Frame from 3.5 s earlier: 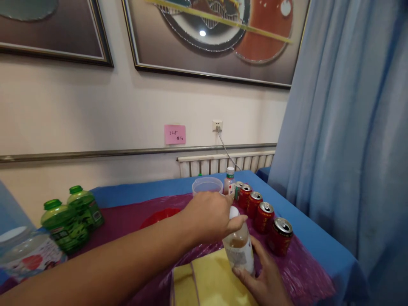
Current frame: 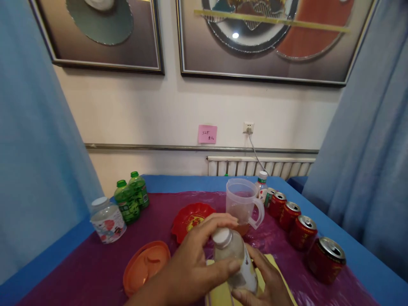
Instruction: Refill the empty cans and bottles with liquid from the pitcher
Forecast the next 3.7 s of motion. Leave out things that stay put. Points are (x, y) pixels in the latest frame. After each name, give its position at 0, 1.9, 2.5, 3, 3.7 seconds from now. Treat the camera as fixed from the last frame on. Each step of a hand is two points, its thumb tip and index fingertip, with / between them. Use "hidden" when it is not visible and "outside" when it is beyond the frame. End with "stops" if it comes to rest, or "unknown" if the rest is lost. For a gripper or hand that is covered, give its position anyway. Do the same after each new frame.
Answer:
wide clear bottle with white label: (235, 263) (91, 239) stops
wide white bottle cap: (222, 236) (78, 219) stops
slim clear bottle with green neck band: (261, 190) (258, 184) (263, 181) (292, 227) (278, 261)
small white bottle cap: (263, 174) (260, 172) (266, 165) (294, 181) (279, 232)
right hand: (236, 290)/(236, 246) (257, 183)/(263, 179) (258, 179)/(267, 175) (292, 219)/(285, 196) (271, 289)/(254, 241)

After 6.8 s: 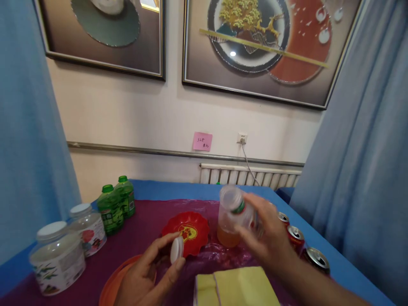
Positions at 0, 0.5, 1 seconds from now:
slim clear bottle with green neck band: (242, 213) (215, 259) (206, 301)
small white bottle cap: (177, 250) (197, 255) (195, 281)
left hand: (183, 258)/(180, 237) (202, 264)/(205, 242) outside/(228, 266)
right hand: (240, 222)/(243, 196) (223, 269)/(220, 246) outside/(206, 269)

